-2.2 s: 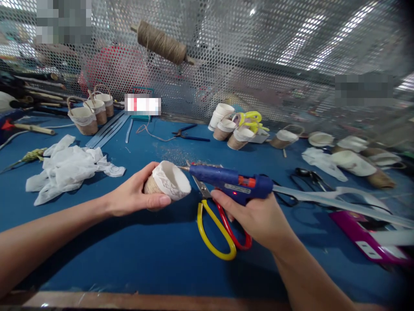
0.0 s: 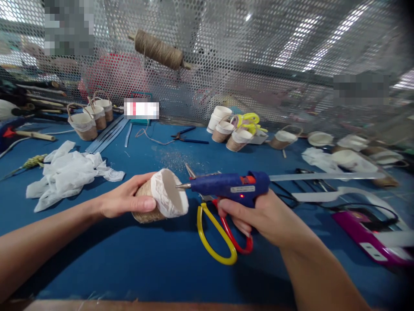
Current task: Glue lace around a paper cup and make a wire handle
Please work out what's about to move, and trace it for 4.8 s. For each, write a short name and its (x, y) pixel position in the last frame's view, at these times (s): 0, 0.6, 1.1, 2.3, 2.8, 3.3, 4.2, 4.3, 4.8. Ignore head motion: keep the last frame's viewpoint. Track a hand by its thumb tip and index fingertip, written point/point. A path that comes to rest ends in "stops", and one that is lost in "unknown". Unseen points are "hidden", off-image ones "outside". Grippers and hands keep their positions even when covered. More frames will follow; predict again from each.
twine-wrapped paper cup with white lace rim: (161, 197) (161, 185) (162, 181) (160, 178) (161, 180) (162, 184) (166, 184) (166, 185) (167, 190)
blue hot glue gun: (228, 187) (229, 186) (234, 182) (233, 179) (229, 182) (232, 185) (235, 180) (235, 180) (231, 176)
left hand: (157, 204)/(176, 186) (161, 205)/(166, 177) (164, 205)/(166, 169) (168, 205)/(160, 165) (168, 207)/(161, 166) (168, 208)/(162, 168) (170, 205)/(169, 171) (170, 208)/(168, 171) (164, 214)/(179, 180)
right hand: (214, 199)/(223, 215) (216, 196)/(223, 214) (222, 193)/(225, 210) (220, 188)/(220, 205) (212, 191)/(222, 205) (213, 194)/(233, 216) (223, 190)/(221, 203) (221, 191)/(221, 203) (224, 187)/(222, 207)

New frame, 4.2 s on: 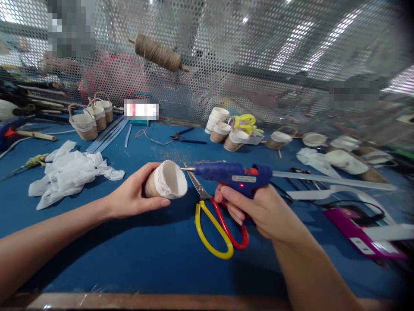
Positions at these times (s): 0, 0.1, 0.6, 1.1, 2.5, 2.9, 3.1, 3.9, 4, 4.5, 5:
twine-wrapped paper cup with white lace rim: (166, 181) (166, 182) (167, 187) (164, 184) (160, 213) (155, 204) (156, 206) (160, 207) (159, 213) (173, 205) (171, 195)
blue hot glue gun: (232, 177) (231, 178) (227, 173) (223, 173) (221, 183) (219, 187) (225, 186) (226, 186) (223, 189) (232, 175) (215, 185)
left hand: (170, 201)/(168, 170) (169, 205)/(167, 170) (164, 209)/(178, 178) (159, 201)/(176, 176) (147, 188)/(174, 221) (146, 175)/(169, 216) (147, 181)/(167, 219) (150, 196)/(176, 202) (150, 194)/(173, 210) (165, 226)/(179, 187) (175, 223)/(179, 180)
right hand: (220, 187)/(218, 200) (218, 188)/(218, 200) (221, 183)/(219, 203) (220, 184)/(220, 205) (213, 196)/(214, 208) (211, 204)/(219, 215) (215, 201)/(220, 211) (216, 201)/(222, 212) (214, 202)/(222, 214) (222, 186)/(219, 204) (209, 198)/(206, 211)

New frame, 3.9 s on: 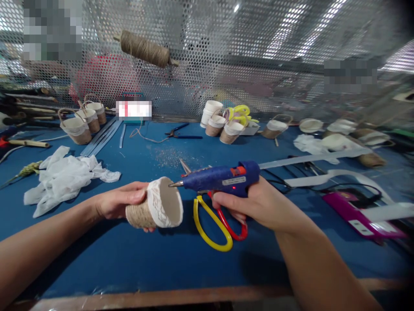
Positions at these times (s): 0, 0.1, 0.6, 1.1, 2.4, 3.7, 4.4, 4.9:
twine-wrapped paper cup with white lace rim: (155, 206) (154, 211) (169, 202) (167, 193) (159, 171) (160, 171) (160, 168) (160, 167)
blue hot glue gun: (220, 180) (217, 183) (224, 168) (208, 179) (214, 163) (217, 166) (230, 169) (233, 169)
left hand: (143, 195)/(171, 199) (143, 194)/(169, 208) (160, 224)/(174, 184) (171, 220)/(174, 177) (164, 185)/(155, 163) (158, 185)/(154, 158) (161, 186)/(157, 155) (161, 185)/(157, 155)
right hand: (210, 195)/(218, 205) (209, 197)/(218, 208) (215, 180)/(214, 198) (202, 192)/(202, 205) (200, 172)/(203, 190) (203, 173)/(204, 185) (215, 181)/(222, 195) (218, 182)/(225, 194)

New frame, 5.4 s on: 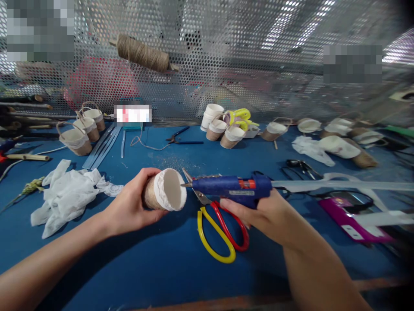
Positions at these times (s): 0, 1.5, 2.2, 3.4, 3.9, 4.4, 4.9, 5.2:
twine-wrapped paper cup with white lace rim: (166, 191) (169, 202) (165, 209) (163, 195) (164, 187) (156, 173) (177, 146) (172, 150)
blue hot glue gun: (232, 189) (240, 183) (232, 193) (227, 195) (233, 187) (249, 159) (238, 156) (231, 158)
left hand: (164, 208)/(163, 177) (164, 230)/(176, 196) (149, 230)/(175, 209) (163, 213)/(163, 180) (164, 206)/(159, 170) (162, 186)/(153, 165) (183, 157)/(176, 143) (178, 161)/(169, 147)
right hand: (219, 199)/(230, 212) (225, 196)/(230, 204) (219, 205)/(228, 212) (215, 206)/(241, 223) (217, 199)/(221, 210) (235, 167)/(230, 168) (228, 157)/(230, 167) (228, 160)/(231, 169)

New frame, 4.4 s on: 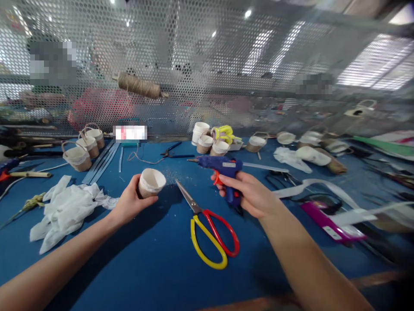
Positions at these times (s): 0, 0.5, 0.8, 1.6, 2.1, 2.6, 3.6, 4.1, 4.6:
twine-wrapped paper cup with white lace rim: (151, 184) (170, 160) (166, 163) (152, 165) stops
blue hot glue gun: (220, 167) (220, 166) (215, 169) (200, 164) stops
bunch of thin metal wires: hidden hidden hidden hidden hidden hidden (179, 124) (185, 156) (178, 170)
left hand: (157, 195)/(149, 177) (176, 169)/(169, 157) (171, 173)/(163, 160) (158, 173)/(149, 162) (142, 157)/(137, 149) (135, 153)/(136, 152) (145, 149)/(145, 145) (178, 205)/(172, 204) (176, 203)/(169, 202)
right hand: (217, 176)/(215, 177) (216, 168)/(218, 177) (216, 171)/(220, 179) (201, 164)/(208, 168) (174, 144)/(175, 141) unknown

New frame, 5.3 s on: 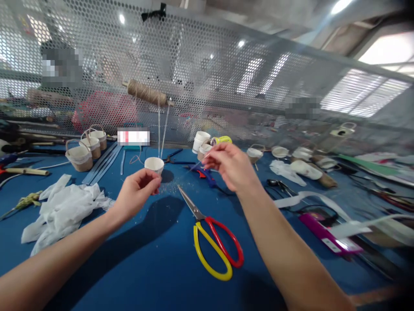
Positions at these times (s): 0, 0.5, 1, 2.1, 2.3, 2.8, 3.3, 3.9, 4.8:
scissors with red and yellow handles: (206, 226) (206, 226) (206, 226) (205, 227) (212, 223) (228, 219) stops
bunch of thin metal wires: (161, 147) (172, 149) (174, 152) (283, 124) (288, 127) (267, 137) (293, 134) (309, 141) (188, 145)
left hand: (163, 181)/(159, 183) (168, 184)/(166, 189) (170, 187)/(168, 194) (206, 269)/(202, 258) (220, 251)/(216, 251) (218, 269)/(205, 219) outside/(260, 265) outside (178, 187)/(173, 185)

